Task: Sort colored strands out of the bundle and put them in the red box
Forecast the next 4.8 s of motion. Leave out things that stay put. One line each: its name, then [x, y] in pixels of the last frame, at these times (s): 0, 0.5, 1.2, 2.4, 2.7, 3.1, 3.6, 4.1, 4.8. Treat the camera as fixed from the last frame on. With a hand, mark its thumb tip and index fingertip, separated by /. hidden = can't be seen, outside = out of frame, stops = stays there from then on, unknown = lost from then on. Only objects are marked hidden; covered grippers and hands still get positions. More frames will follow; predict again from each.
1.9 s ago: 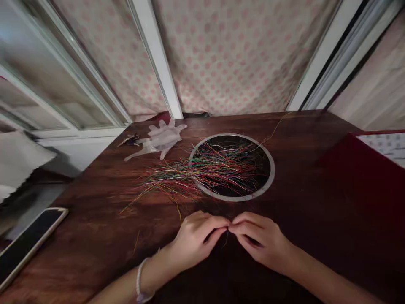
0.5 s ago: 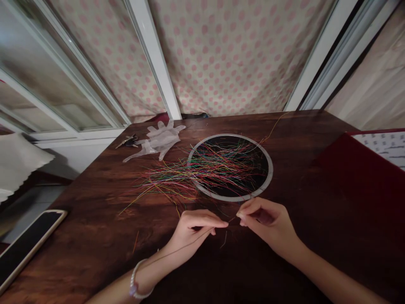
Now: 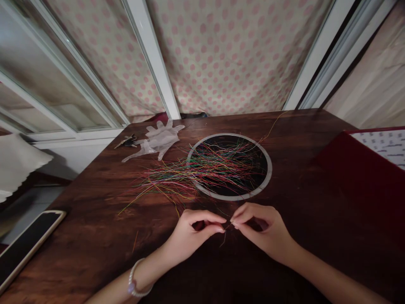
thin orange-brown strand: [228, 223] [227, 223] [228, 224] [228, 225] [228, 227] [228, 232] [225, 228] [226, 224] [226, 223]
left hand: [224, 228]/[227, 225] [219, 221]/[224, 219] [221, 222]/[228, 227] [222, 224]/[225, 231] [220, 226]/[223, 231] [220, 228]/[224, 234] [219, 223]/[222, 231] [219, 222]/[222, 228] [219, 220]/[221, 229]
right hand: [237, 224]/[238, 230] [240, 223]/[235, 228] [240, 225]/[234, 231] [239, 227]/[233, 229] [235, 228]/[234, 233] [235, 234]/[231, 246] [232, 229]/[226, 236] [238, 225]/[229, 223] [237, 227]/[229, 222]

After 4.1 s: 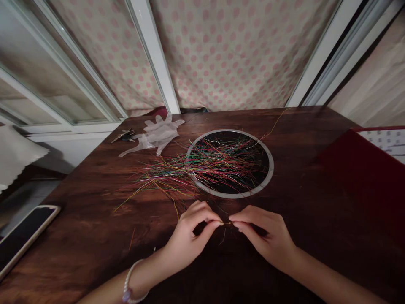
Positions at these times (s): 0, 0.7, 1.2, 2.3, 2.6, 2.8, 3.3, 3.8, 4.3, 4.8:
left hand: [219, 220]/[222, 227] [218, 218]/[221, 228] [218, 219]/[218, 230] [220, 225]/[223, 231] [218, 220]/[220, 228] [217, 221]/[220, 228] [219, 223]/[222, 230] [221, 231]/[224, 228] [223, 224]/[226, 237] [219, 223]/[225, 233]
right hand: [239, 225]/[230, 222] [238, 226]/[230, 221] [240, 227]/[229, 221] [236, 227]/[231, 238] [234, 230]/[227, 232] [230, 228]/[227, 232] [234, 224]/[238, 237] [239, 218]/[243, 226] [246, 211]/[246, 223] [249, 215]/[244, 223]

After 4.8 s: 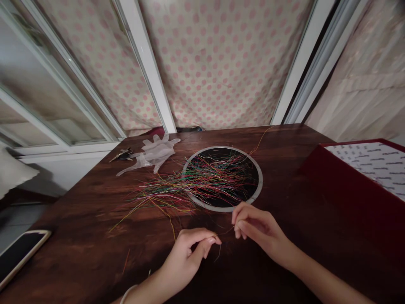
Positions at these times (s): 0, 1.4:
thin orange-brown strand: [227, 232] [228, 255]
left hand: [213, 236]/[220, 247] [221, 257]/[219, 284]
right hand: [239, 225]/[235, 233] [241, 239]/[236, 246]

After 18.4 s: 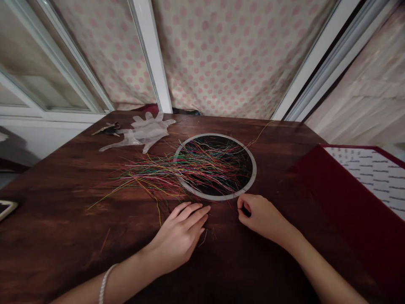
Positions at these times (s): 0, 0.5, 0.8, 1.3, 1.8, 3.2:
left hand: [204, 226]/[212, 217] [206, 226]/[214, 215] [205, 225]/[212, 216] [199, 220]/[208, 211] [195, 224]/[213, 214] [189, 216]/[204, 207]
right hand: [244, 212]/[242, 212] [245, 209]/[244, 211] [260, 194]/[262, 195] [280, 183]/[284, 184] [221, 217]/[219, 222] [222, 217]/[217, 212]

